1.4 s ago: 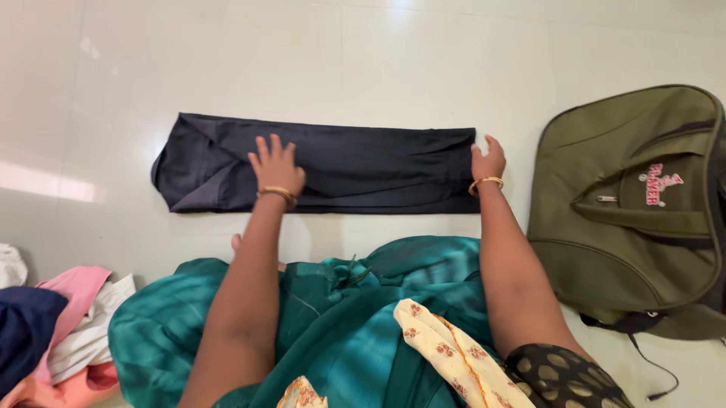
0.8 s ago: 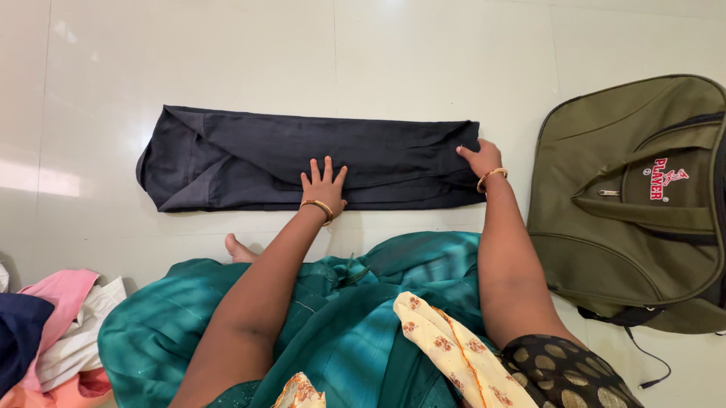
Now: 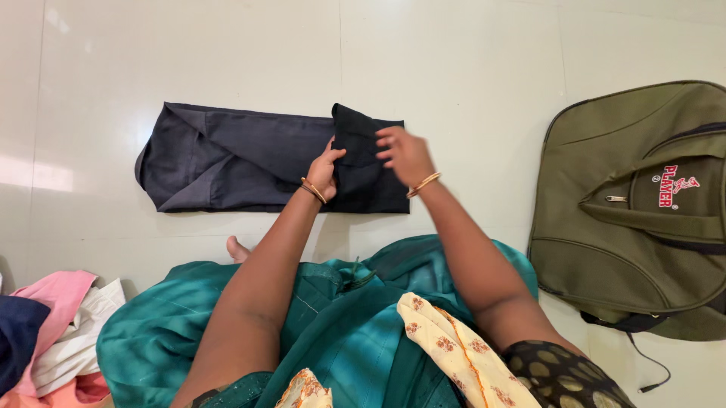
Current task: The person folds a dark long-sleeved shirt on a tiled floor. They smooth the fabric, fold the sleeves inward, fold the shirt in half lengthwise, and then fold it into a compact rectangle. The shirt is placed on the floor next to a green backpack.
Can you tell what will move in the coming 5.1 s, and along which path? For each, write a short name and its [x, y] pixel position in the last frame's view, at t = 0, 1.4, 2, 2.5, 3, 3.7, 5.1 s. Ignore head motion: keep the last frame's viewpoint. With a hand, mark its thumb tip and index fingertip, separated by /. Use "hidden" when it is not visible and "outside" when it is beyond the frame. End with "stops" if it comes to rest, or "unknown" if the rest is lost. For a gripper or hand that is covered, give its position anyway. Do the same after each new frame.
left hand: [342, 149]/[346, 132] [342, 168]/[328, 169] [366, 172]/[360, 140] [327, 150]/[305, 125] [328, 152]/[307, 127] [325, 151]/[306, 126] [319, 147]/[312, 122]
right hand: [391, 137]/[379, 135] [359, 168]/[360, 137] [360, 166]/[362, 136] [358, 167]/[361, 135] [348, 151]/[345, 123] [335, 165]/[338, 136] [335, 164]/[338, 135]

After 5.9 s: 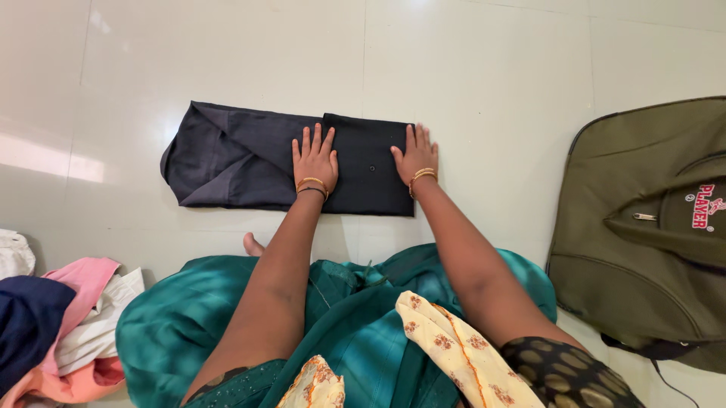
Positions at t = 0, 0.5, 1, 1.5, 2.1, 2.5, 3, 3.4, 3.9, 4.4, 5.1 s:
dark long-sleeved shirt: [290, 160] [290, 160] [312, 151] [344, 135] [371, 137] [375, 138] [384, 149] [395, 219] [391, 186] [377, 170] [374, 160]
left hand: [333, 153]/[331, 128] [300, 181]/[286, 178] [328, 186]/[325, 179] [379, 151]/[375, 150] [327, 164]/[319, 151] [324, 176]/[312, 173] [332, 182]/[325, 173] [345, 245]/[355, 235] [333, 184]/[357, 185] [337, 167]/[329, 161] [337, 152]/[319, 131]
right hand: [393, 146]/[412, 124] [356, 232]/[360, 213] [396, 172]/[400, 159] [401, 137]/[401, 133] [393, 168]/[406, 156] [389, 191]/[402, 202] [417, 190]/[430, 173] [447, 248]/[436, 243] [457, 182]/[445, 181] [414, 168]/[422, 163] [408, 163]/[428, 136]

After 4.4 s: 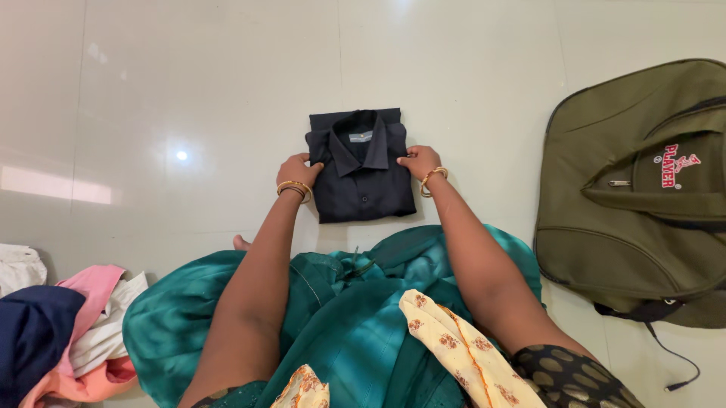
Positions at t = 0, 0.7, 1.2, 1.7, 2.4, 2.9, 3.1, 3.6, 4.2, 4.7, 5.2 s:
dark long-sleeved shirt: [362, 167] [358, 157] [356, 144] [355, 151] stops
left hand: [322, 167]/[314, 163] [321, 153]/[302, 134] [319, 156]/[316, 129] [330, 179]/[309, 176] [318, 173]/[311, 163] [362, 181]/[363, 157] [357, 178]/[359, 156] [365, 181]/[365, 156] [355, 176]/[349, 150] [344, 161]/[333, 138] [330, 144]/[311, 113]
right hand: [398, 161]/[406, 156] [392, 156]/[409, 129] [394, 152]/[394, 128] [376, 174]/[376, 167] [375, 195]/[373, 176] [363, 169]/[363, 152] [349, 172]/[352, 147] [368, 153]/[383, 133] [350, 172]/[344, 150] stops

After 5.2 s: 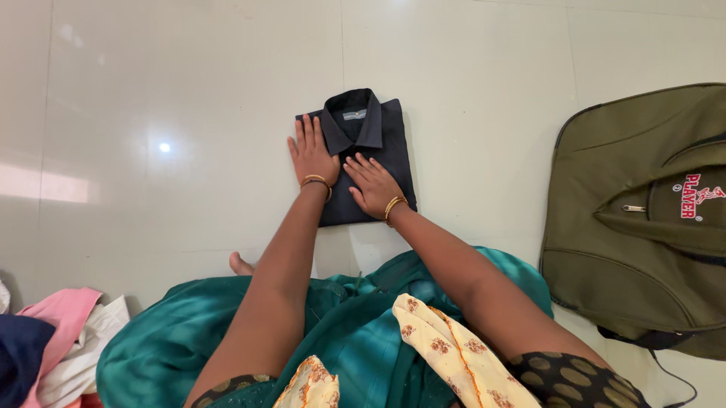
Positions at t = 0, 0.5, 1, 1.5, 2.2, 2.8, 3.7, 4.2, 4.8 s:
left hand: [332, 153]/[314, 120] [322, 148]/[314, 123] [344, 181]/[336, 155] [361, 191]/[354, 161] [358, 188]/[346, 157] [354, 183]/[334, 156] [340, 162]/[323, 136] [315, 134]/[296, 115] [345, 181]/[332, 156]
right hand: [352, 189]/[346, 165] [352, 188]/[345, 164] [350, 184]/[344, 163] [359, 163]/[366, 144] [375, 136]/[386, 108] [352, 160]/[344, 143] [345, 175]/[340, 159] [346, 178]/[343, 160] [352, 175]/[342, 161]

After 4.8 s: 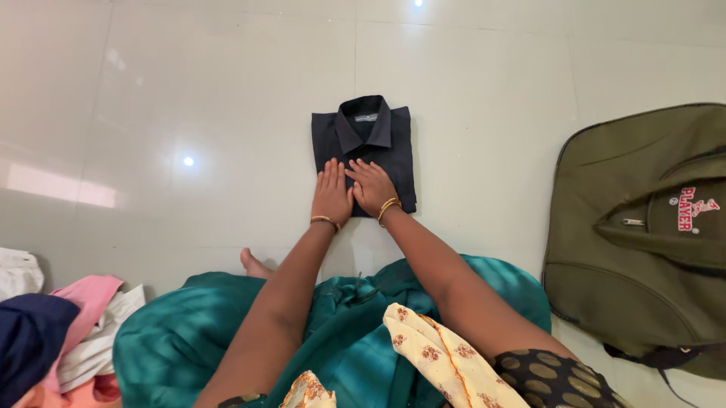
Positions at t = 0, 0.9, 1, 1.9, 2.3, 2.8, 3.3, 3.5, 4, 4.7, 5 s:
left hand: [351, 190]/[340, 165] [379, 231]/[364, 195] [377, 233]/[365, 199] [374, 228]/[366, 193] [367, 223]/[365, 193] [365, 187]/[353, 168] [352, 173]/[336, 150] [347, 165]/[329, 142] [346, 160]/[332, 135] [345, 212]/[323, 189] [353, 261]/[346, 217]
right hand: [357, 183]/[349, 170] [365, 182]/[366, 171] [366, 177]/[369, 164] [377, 140]/[391, 117] [366, 172]/[378, 153] [366, 178]/[373, 160] [365, 179]/[372, 159] [364, 180]/[372, 159] [364, 180]/[373, 159] [363, 183]/[377, 161] [407, 193]/[414, 178]

